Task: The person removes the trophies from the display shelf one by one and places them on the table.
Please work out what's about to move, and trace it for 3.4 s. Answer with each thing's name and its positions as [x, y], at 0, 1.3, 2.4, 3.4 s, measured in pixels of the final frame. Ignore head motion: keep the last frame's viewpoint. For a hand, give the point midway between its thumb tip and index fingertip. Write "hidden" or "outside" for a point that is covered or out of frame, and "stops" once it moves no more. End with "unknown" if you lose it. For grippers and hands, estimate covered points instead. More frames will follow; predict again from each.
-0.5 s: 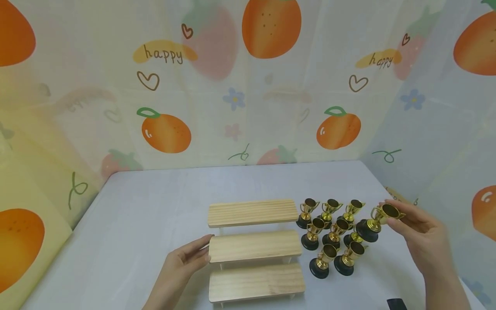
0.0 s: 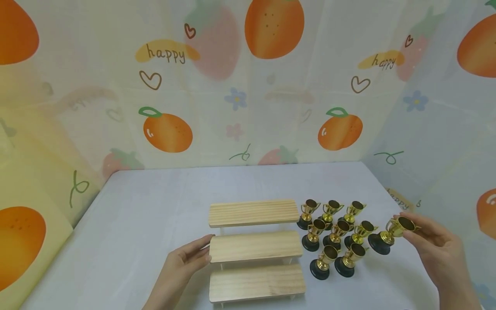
small gold trophy with black base: [390, 234] [379, 255] [374, 260] [374, 261]
right hand: [396, 221] [380, 242] [373, 247] [373, 248]

